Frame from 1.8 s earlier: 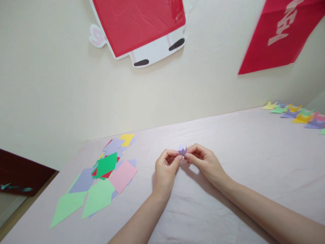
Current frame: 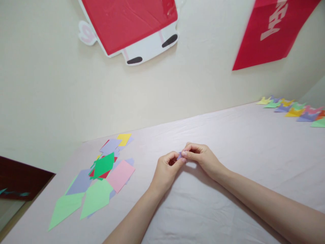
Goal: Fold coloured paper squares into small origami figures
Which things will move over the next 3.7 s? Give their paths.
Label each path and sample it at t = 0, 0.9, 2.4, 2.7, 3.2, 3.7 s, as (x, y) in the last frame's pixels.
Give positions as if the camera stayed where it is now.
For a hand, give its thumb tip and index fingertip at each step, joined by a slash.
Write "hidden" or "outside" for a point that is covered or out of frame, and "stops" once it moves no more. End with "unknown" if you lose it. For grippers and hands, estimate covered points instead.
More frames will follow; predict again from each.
left hand: (186, 158)/(184, 165) (188, 163)/(185, 169) (183, 158)/(181, 163) (181, 157)/(184, 159) (182, 160)/(184, 162) (180, 159)/(183, 162)
right hand: (181, 154)/(184, 158) (181, 153)/(183, 160) (186, 147)/(187, 152) (184, 152)/(183, 154) (186, 149)/(186, 158) (181, 155)/(181, 158)

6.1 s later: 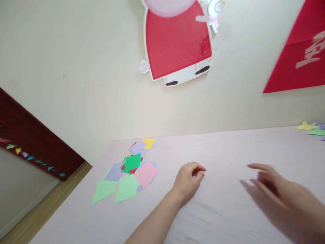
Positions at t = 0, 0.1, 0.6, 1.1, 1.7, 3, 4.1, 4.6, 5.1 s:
left hand: (201, 173)/(207, 173) (199, 172)/(204, 171) (133, 158)/(131, 154) (132, 159)/(128, 160) (124, 154)/(123, 159) (141, 148)/(135, 145) (121, 188)/(118, 182) unknown

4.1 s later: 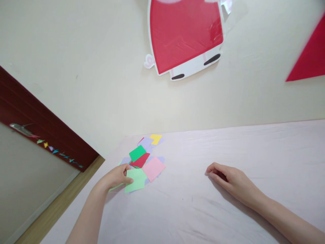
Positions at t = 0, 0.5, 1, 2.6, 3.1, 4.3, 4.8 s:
red paper square: (141, 161) (141, 161) (141, 161) (142, 158) (143, 157) (184, 157) (215, 183)
right hand: (211, 174)/(209, 176) (213, 174)/(208, 172) (215, 175)/(210, 176) (213, 174)/(209, 176) (212, 174)/(208, 176) (220, 174)/(211, 158) (229, 186)/(223, 189)

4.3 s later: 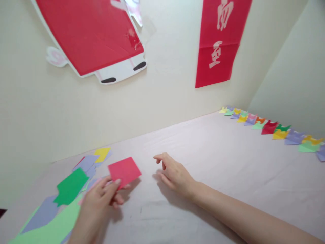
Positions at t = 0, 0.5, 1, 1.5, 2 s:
red paper square: (124, 171) (156, 186) (165, 175) stops
left hand: (129, 180)/(127, 180) (153, 189)/(146, 181) (165, 206)/(163, 183) unknown
right hand: (161, 175)/(152, 162) (169, 182)/(164, 187) (172, 180)/(169, 185) (168, 168)/(167, 170) (166, 167)/(166, 173)

